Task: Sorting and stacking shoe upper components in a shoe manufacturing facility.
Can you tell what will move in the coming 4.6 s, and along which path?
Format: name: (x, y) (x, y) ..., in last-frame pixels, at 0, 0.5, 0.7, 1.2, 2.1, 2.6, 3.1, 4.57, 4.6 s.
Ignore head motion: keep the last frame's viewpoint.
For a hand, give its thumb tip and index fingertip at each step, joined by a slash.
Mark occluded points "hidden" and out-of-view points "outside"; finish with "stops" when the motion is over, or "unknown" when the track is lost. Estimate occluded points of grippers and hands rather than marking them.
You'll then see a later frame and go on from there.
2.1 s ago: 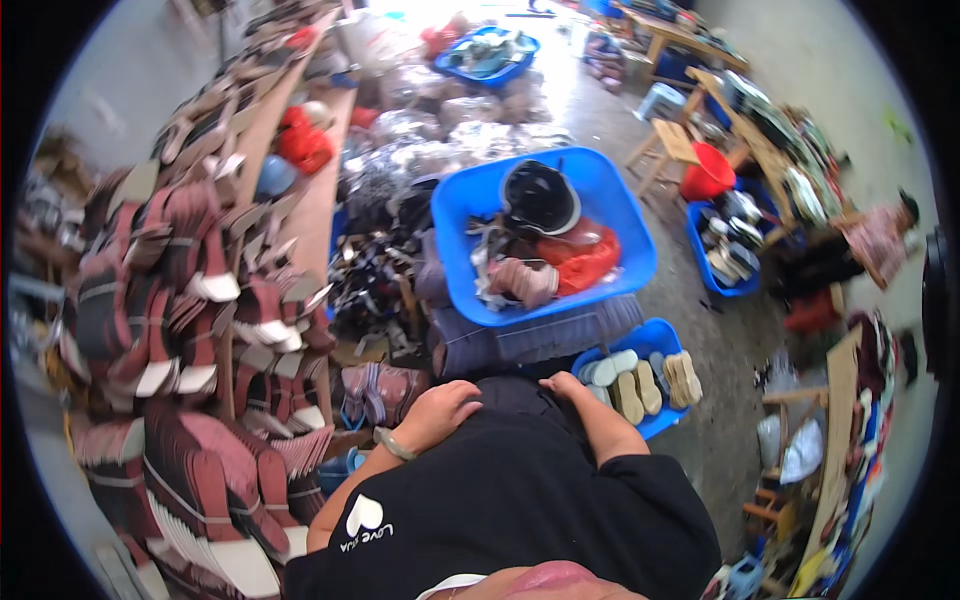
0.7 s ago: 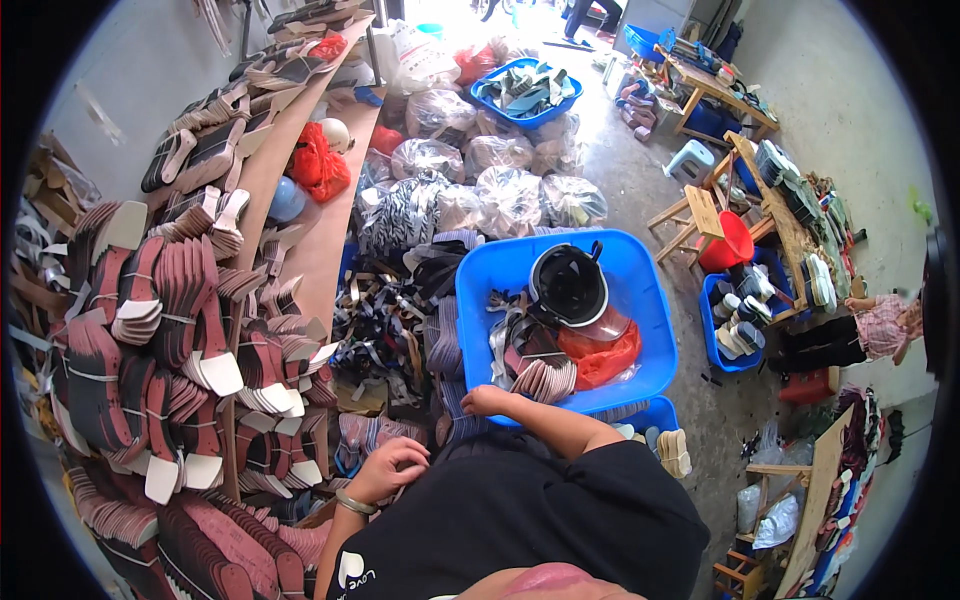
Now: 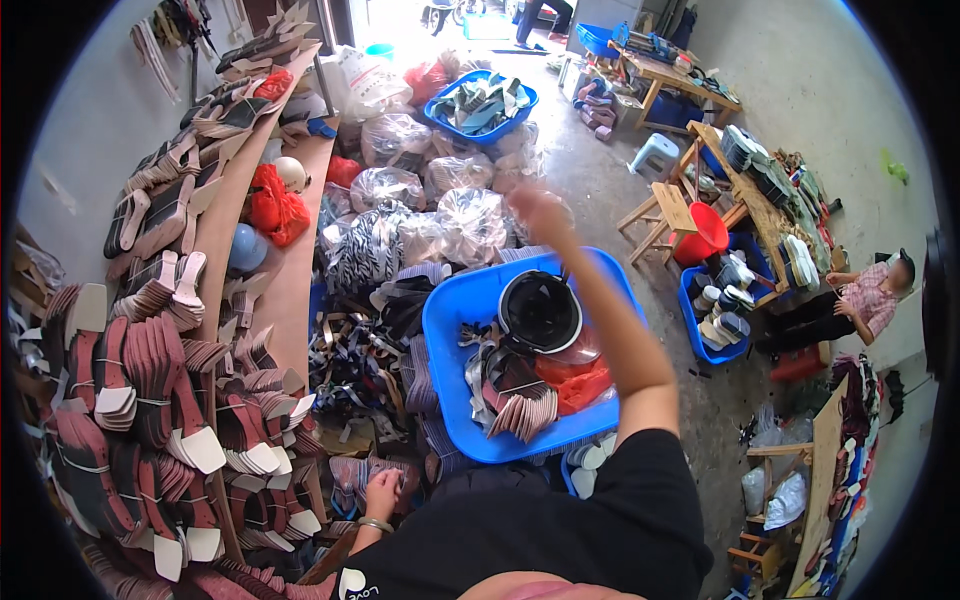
left hand: (397, 475)/(403, 477) (370, 436)/(403, 418) (392, 453)/(416, 439) (367, 489)/(409, 472) (360, 536)/(403, 519) (368, 534)/(412, 518) stops
right hand: (512, 203)/(510, 201) (371, 489)/(367, 478) (390, 483)/(384, 474) (389, 513)/(387, 504) (383, 545)/(398, 538) (391, 545)/(401, 537) stops

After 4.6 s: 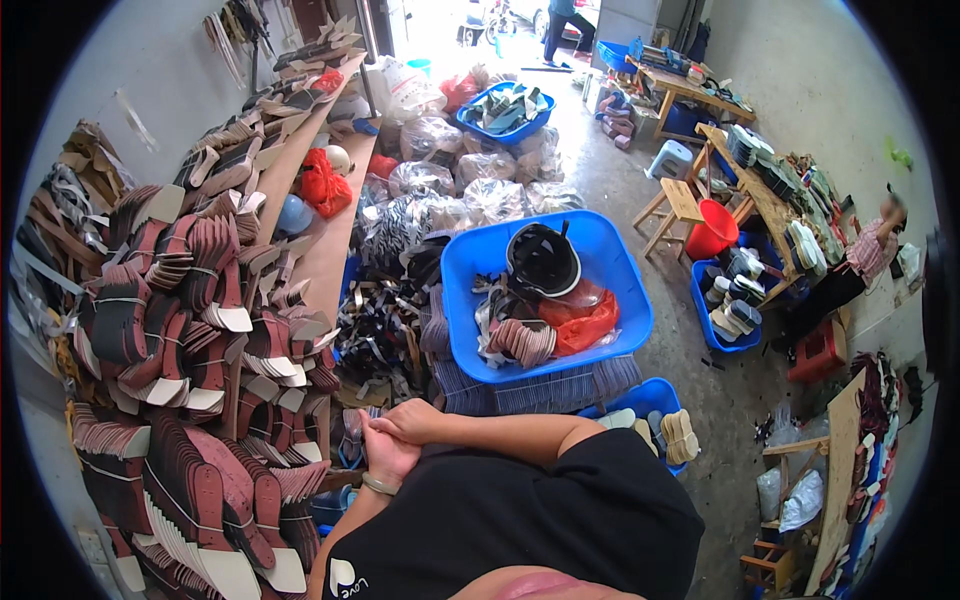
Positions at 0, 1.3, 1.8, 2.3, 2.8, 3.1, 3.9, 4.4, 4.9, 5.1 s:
left hand: (359, 408)/(402, 400) (388, 388)/(443, 387) (390, 390)/(438, 386) (369, 390)/(420, 378) (413, 388)/(437, 384) (432, 391)/(446, 382) (392, 388)/(402, 384) (377, 468)/(404, 481) (408, 490)/(405, 491) (387, 511)/(387, 512)
right hand: (379, 428)/(386, 429) (408, 409)/(403, 409) (407, 409)/(411, 414) (385, 410)/(390, 406) (393, 395)/(398, 408) (405, 377)/(407, 397) (423, 407)/(419, 385) (434, 440)/(428, 433) (438, 450)/(432, 445) (448, 469)/(444, 463)

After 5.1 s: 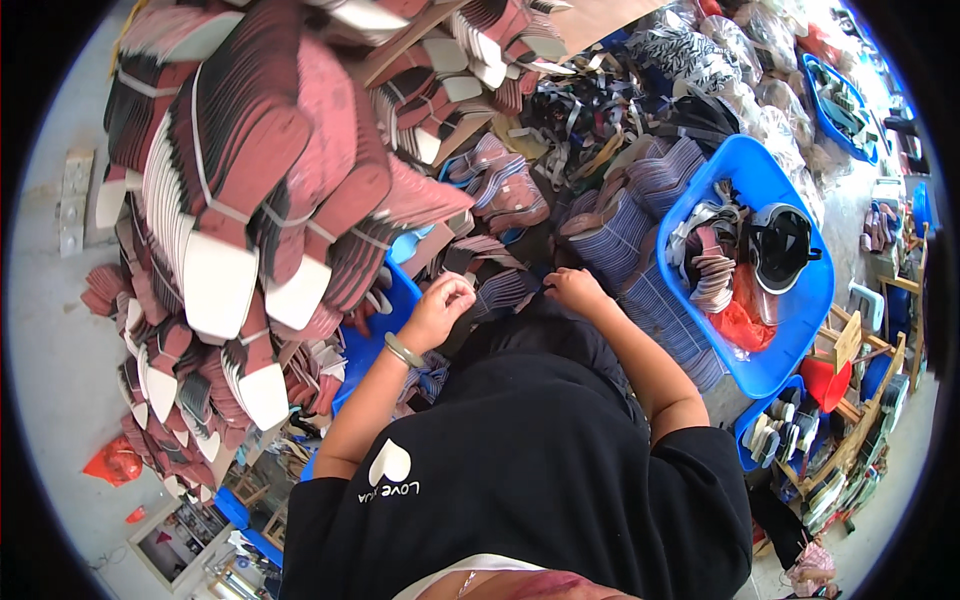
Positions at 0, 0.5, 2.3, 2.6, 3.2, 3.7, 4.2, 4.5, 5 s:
left hand: (469, 296)/(467, 295) (435, 362)/(439, 354) (466, 336)/(470, 329) (489, 325)/(494, 320) (516, 310)/(520, 306) (558, 294)/(563, 287) (661, 288)/(674, 264) (671, 285)/(680, 258) (678, 296)/(691, 277)
right hand: (548, 296)/(548, 285) (493, 349)/(496, 343) (589, 286)/(595, 278) (687, 267)/(727, 270) (675, 266)/(713, 272) (721, 283)/(707, 291) (704, 285)/(717, 299) (707, 283)/(716, 294) (707, 286)/(730, 300)

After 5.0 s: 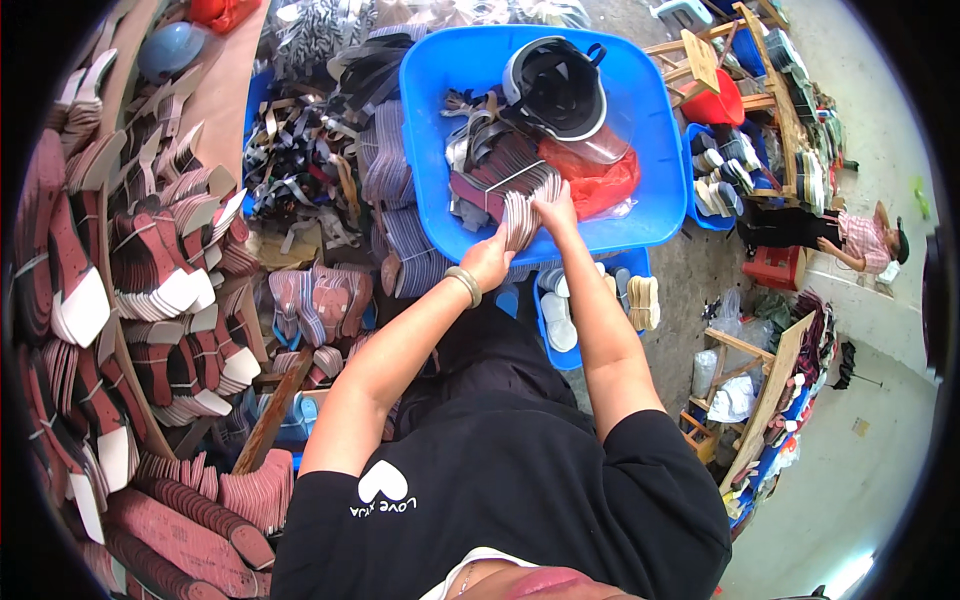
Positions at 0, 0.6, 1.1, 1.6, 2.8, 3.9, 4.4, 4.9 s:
tied bundle of maroon insoles: (509, 183) (507, 184) (528, 192) (534, 193) stops
left hand: (512, 254)/(505, 223) (512, 250)/(496, 217) (532, 257)/(524, 219) (519, 273)/(504, 241) unknown
right hand: (531, 200)/(565, 180) (524, 199)/(541, 194) (554, 206)/(578, 191) (543, 216)/(575, 201) (505, 268)/(537, 214) unknown

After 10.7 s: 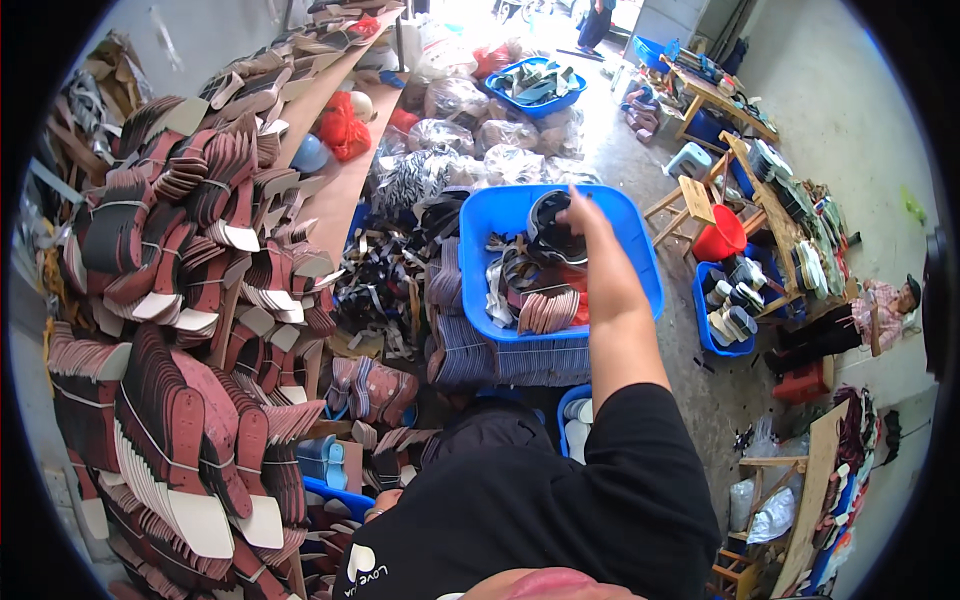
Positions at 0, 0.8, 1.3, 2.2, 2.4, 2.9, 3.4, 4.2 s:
right hand: (559, 222)/(572, 187) (544, 358)/(564, 327) unknown

